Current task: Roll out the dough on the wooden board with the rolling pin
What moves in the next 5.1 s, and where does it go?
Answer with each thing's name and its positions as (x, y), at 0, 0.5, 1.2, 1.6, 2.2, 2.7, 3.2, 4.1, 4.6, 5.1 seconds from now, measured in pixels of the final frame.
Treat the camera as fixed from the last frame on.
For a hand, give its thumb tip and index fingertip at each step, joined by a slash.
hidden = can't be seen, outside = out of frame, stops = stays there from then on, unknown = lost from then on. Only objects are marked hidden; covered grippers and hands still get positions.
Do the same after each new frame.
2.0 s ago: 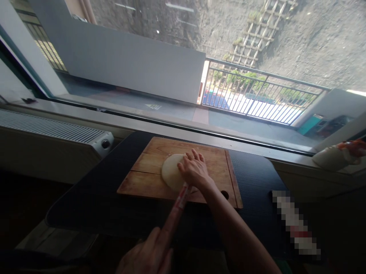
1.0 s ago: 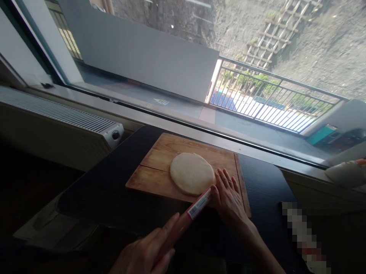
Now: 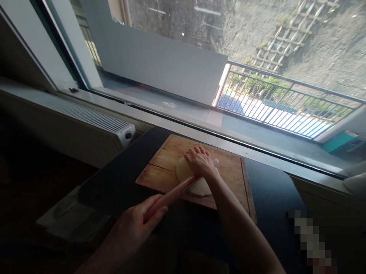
wooden rolling pin with a red and white label: (184, 186) (185, 180) (188, 173) (191, 178) (194, 184) (193, 185) (204, 195) (187, 183) (190, 184) (203, 186)
left hand: (163, 209)/(166, 198) (162, 187)/(164, 173) (176, 158)/(171, 163) (180, 156)/(175, 160) (176, 195)/(185, 180) (186, 220)/(190, 190) (188, 227)/(198, 194) (178, 225)/(191, 200) (184, 236)/(196, 209) (210, 232)/(219, 209)
right hand: (187, 155)/(190, 152) (203, 166)/(205, 158) (205, 170)/(210, 160) (192, 206)/(206, 184) (213, 162)/(214, 157) (189, 145)/(190, 139) (216, 165)/(215, 156) (183, 152)/(182, 146) (182, 151)/(182, 145) (189, 152)/(192, 142)

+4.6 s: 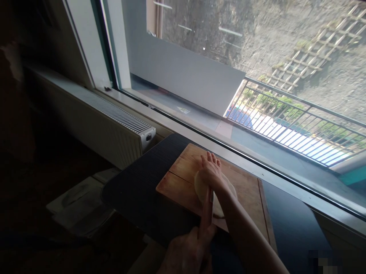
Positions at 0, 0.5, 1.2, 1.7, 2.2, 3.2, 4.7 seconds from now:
wooden rolling pin with a red and white label: (209, 199) (222, 204) (218, 190) (213, 176) (222, 188) (223, 175) (225, 185)
left hand: (201, 258)/(214, 230) (228, 260)/(239, 234) (178, 197)/(182, 187) (207, 171)/(209, 164) (205, 187)/(208, 185) (218, 164)/(211, 155) (216, 190)/(216, 176)
right hand: (202, 162)/(201, 156) (209, 164)/(212, 155) (200, 171)/(197, 160) (219, 193)/(216, 175) (240, 191)/(234, 187) (242, 175)/(239, 178) (235, 181)/(228, 177)

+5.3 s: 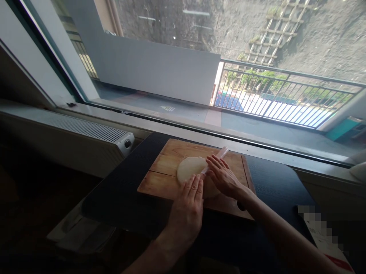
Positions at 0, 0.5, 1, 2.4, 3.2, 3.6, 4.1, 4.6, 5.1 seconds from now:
wooden rolling pin with a red and white label: (205, 170) (197, 174) (193, 166) (197, 173) (203, 173) (202, 175) (200, 181) (202, 182) (197, 175)
left hand: (199, 198)/(204, 180) (187, 200)/(187, 184) (153, 176)/(157, 166) (200, 148)/(198, 152) (200, 153)/(197, 155) (199, 157)/(195, 158) (198, 167)/(196, 160) (203, 172)/(200, 164) (194, 171)/(191, 164)
right hand: (208, 172)/(205, 160) (196, 165)/(191, 160) (168, 168)/(173, 158) (208, 202)/(200, 183) (224, 179)/(223, 170) (221, 177)/(218, 170) (216, 195)/(220, 181) (216, 198)/(216, 181) (216, 159)/(213, 158)

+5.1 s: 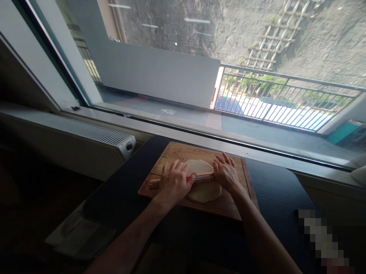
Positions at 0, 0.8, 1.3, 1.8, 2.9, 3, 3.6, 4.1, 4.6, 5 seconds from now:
wooden rolling pin with a red and white label: (197, 178) (190, 181) (182, 178) (182, 179) (190, 187) (195, 189) (189, 185) (176, 180) (191, 186) (182, 181)
left hand: (195, 174)/(192, 166) (175, 191)/(181, 176) (169, 190)/(174, 175) (171, 192)/(172, 178) (175, 211)/(178, 189) (179, 212)/(182, 191) (173, 215)/(176, 192) (162, 203)/(162, 188) (181, 216)/(183, 190) (172, 209)/(173, 187)
right hand: (216, 162)/(213, 160) (210, 178)/(208, 166) (192, 152)/(190, 153) (187, 151)/(189, 151) (203, 166)/(203, 159) (212, 174)/(214, 162) (198, 162)/(196, 160) (175, 151)/(179, 146) (202, 162)/(199, 159) (180, 155)/(182, 148)

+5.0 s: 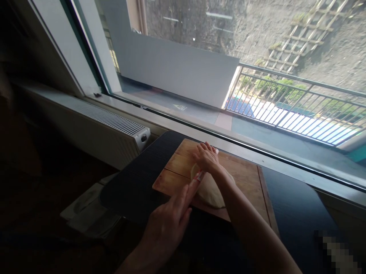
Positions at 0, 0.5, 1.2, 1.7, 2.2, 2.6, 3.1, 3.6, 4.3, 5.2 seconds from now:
wooden rolling pin with a red and white label: (197, 181) (207, 188) (221, 197) (227, 212) (215, 197) (209, 189) (215, 205) (209, 192) (202, 182) (214, 193)
left hand: (188, 209)/(190, 186) (195, 209)/(200, 191) (208, 221)/(210, 200) (210, 236)/(216, 213) (202, 211)/(204, 198) (191, 198)/(192, 182) (199, 211)/(198, 198) (195, 211)/(195, 194) (190, 205)/(193, 185) (202, 218)/(207, 195)
right hand: (195, 153)/(197, 146) (212, 161)/(208, 162) (225, 159)/(224, 153) (245, 190)/(239, 179) (222, 165)/(220, 160) (226, 170)/(221, 168) (233, 201)/(233, 183) (212, 158)/(209, 154) (204, 156)/(204, 153) (226, 169)/(224, 162)

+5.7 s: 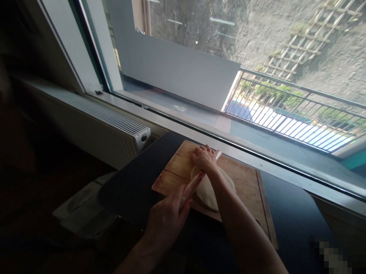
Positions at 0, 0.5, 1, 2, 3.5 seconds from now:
wooden rolling pin with a red and white label: (196, 181) (205, 191) (215, 196) (223, 185) (184, 173)
left hand: (188, 201)/(188, 186) (199, 212)/(198, 192) (212, 225)/(212, 197) (236, 187)/(236, 176) (198, 154)/(204, 149)
right hand: (194, 153)/(196, 153) (208, 165)/(206, 159) (219, 172)/(215, 165) (256, 191)/(254, 180) (175, 214)/(173, 197)

